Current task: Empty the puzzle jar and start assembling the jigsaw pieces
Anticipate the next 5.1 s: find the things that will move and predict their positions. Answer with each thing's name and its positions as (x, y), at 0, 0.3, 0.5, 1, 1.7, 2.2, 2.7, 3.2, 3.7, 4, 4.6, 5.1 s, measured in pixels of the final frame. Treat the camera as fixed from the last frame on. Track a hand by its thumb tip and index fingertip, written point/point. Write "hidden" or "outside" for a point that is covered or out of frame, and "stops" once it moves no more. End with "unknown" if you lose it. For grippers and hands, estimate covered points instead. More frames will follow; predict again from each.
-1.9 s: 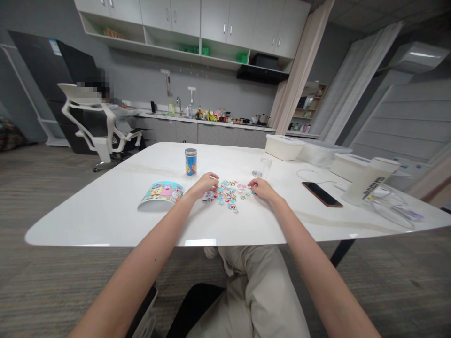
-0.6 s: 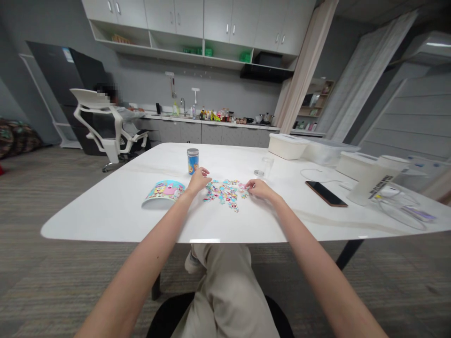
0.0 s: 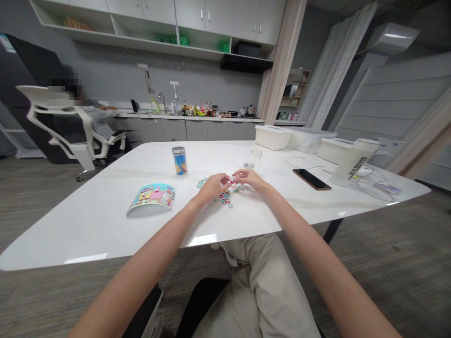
left hand: (230, 185)/(231, 184) (222, 181)/(224, 182) (213, 178)/(212, 178) (210, 177)/(209, 175) (214, 175)/(211, 176) (221, 177)/(219, 178) (212, 176)/(210, 176) (214, 180)/(208, 180) (214, 179)/(212, 179) (216, 178)/(208, 173) (216, 188)/(215, 181) (214, 187)/(214, 181)
right hand: (233, 181)/(233, 178) (236, 174)/(233, 175) (242, 180)/(238, 180) (242, 184)/(239, 183) (237, 182)/(237, 181) (235, 181)/(235, 179) (236, 193)/(235, 191) (235, 192)/(232, 193) (235, 185)/(230, 185) (238, 183)/(233, 183) (235, 184)/(231, 184) (232, 186)/(227, 185)

